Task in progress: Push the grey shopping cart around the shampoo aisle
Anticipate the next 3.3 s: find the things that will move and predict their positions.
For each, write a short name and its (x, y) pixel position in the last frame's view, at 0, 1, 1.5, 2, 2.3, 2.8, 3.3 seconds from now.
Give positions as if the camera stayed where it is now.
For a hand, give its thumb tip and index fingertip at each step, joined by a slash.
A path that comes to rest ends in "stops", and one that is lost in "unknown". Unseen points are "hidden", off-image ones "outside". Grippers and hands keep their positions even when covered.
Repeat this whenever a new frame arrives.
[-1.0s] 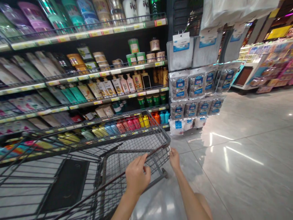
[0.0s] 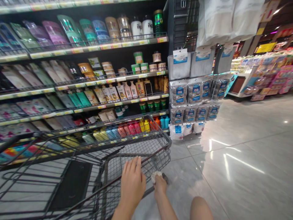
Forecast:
grey wire shopping cart: (98, 170) (81, 180) (80, 179) (81, 178) (79, 180) (78, 183) (80, 184)
crumpled white wipe: (156, 177) (146, 172) (150, 178) (152, 184) (151, 182) (142, 184) (136, 179)
left hand: (138, 172)/(141, 159) (119, 180)/(117, 177) (118, 180)/(117, 177) (119, 181)/(117, 179) (119, 180)/(118, 179) stops
right hand: (156, 172)/(154, 175) (146, 173)/(147, 171) (150, 176)/(152, 175) (151, 179)/(154, 183) (153, 176)/(152, 181) (141, 178)/(144, 180) (135, 176)/(137, 175)

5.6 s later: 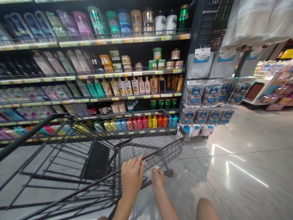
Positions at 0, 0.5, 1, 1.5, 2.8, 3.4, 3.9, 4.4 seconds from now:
crumpled white wipe: (152, 172) (147, 166) (143, 165) (146, 167) (158, 177) (154, 175) (149, 172) (145, 168)
left hand: (143, 161)/(143, 156) (118, 174)/(118, 167) (118, 172)/(119, 165) (120, 170)/(120, 166) (125, 169)/(123, 166) (128, 166)/(127, 163) (130, 164)/(128, 163) (130, 165)/(128, 163)
right hand: (153, 165)/(154, 170) (148, 161)/(151, 165) (144, 162)/(145, 164) (148, 172)/(145, 169) (161, 169)/(160, 170) (153, 171)/(156, 172) (148, 169)/(151, 169) (144, 164)/(145, 164)

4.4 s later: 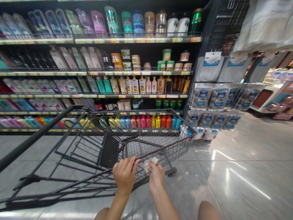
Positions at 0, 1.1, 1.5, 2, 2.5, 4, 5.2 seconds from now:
grey wire shopping cart: (120, 153) (124, 149) (124, 148) (124, 149) (123, 150) (118, 153) (109, 157)
crumpled white wipe: (150, 164) (154, 170) (157, 172) (161, 174) hidden (147, 166) (133, 161)
left hand: (138, 159)/(136, 157) (138, 160)/(136, 157) (137, 160)/(135, 159) (137, 160)/(135, 159) (138, 160)/(136, 158) (137, 160)/(136, 158) (130, 168)/(135, 165)
right hand: (149, 160)/(150, 160) (154, 168)/(157, 167) (158, 168)/(160, 170) (163, 168)/(162, 172) unknown

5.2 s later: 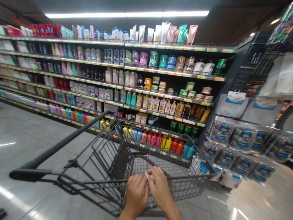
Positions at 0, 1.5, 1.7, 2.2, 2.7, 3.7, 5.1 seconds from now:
grey wire shopping cart: (129, 164) (137, 166) (139, 165) (143, 165) (149, 165) (150, 163) (155, 165)
crumpled white wipe: (148, 176) (189, 181) (182, 183) (184, 189) (209, 194) (196, 183) (166, 175)
left hand: (145, 182)/(149, 181) (151, 185)/(150, 183) (150, 187)/(150, 185) (146, 188)/(145, 185) (146, 188)/(144, 185) (151, 179)/(149, 177) (146, 176)/(144, 176)
right hand: (151, 178)/(145, 178) (191, 181)/(189, 185) (185, 184)/(181, 186) (189, 194)/(184, 194) (215, 201)/(208, 198) (195, 188)/(194, 179) (169, 176)/(164, 177)

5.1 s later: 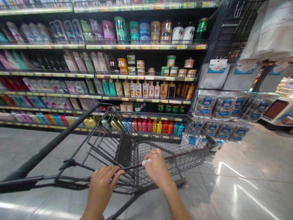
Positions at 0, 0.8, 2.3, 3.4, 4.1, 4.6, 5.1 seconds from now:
grey wire shopping cart: (134, 156) (141, 155) (141, 159) (145, 161) (141, 161) (134, 165) (132, 168)
crumpled white wipe: (146, 162) (164, 161) (159, 169) (157, 178) (134, 178) (121, 188) (137, 184)
left hand: (122, 170)/(121, 170) (134, 170)/(131, 169) (114, 189)/(120, 183) (121, 189)/(125, 184) (121, 193)/(126, 186) (76, 196)/(83, 192) (85, 195)/(83, 196)
right hand: (150, 162)/(144, 165) (168, 161)/(162, 162) (163, 171)/(155, 170) (159, 184)/(152, 182) (138, 178)/(132, 177) (126, 187)/(117, 188) (142, 184)/(134, 183)

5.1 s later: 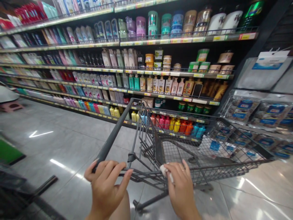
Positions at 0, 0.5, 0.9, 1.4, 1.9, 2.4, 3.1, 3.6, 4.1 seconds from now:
grey wire shopping cart: (165, 156) (165, 156) (166, 154) (167, 156) (168, 154) (173, 152) (172, 150) (174, 149) (173, 148)
crumpled white wipe: (165, 172) (156, 167) (139, 173) (171, 170) (161, 175) (176, 174) (197, 172) (210, 172) (203, 172)
left hand: (129, 168)/(127, 168) (126, 165)/(127, 168) (123, 165)/(126, 168) (123, 165)/(125, 169) (122, 162)/(124, 167) (124, 160)/(128, 159) (162, 165)/(161, 163) stops
right hand: (169, 173)/(163, 169) (159, 168)/(154, 164) (143, 180)/(137, 168) (171, 180)/(164, 173) (163, 186)/(156, 176) (182, 177)/(176, 171) (201, 172)/(202, 166) (217, 173)/(212, 167) (210, 169)/(206, 169)

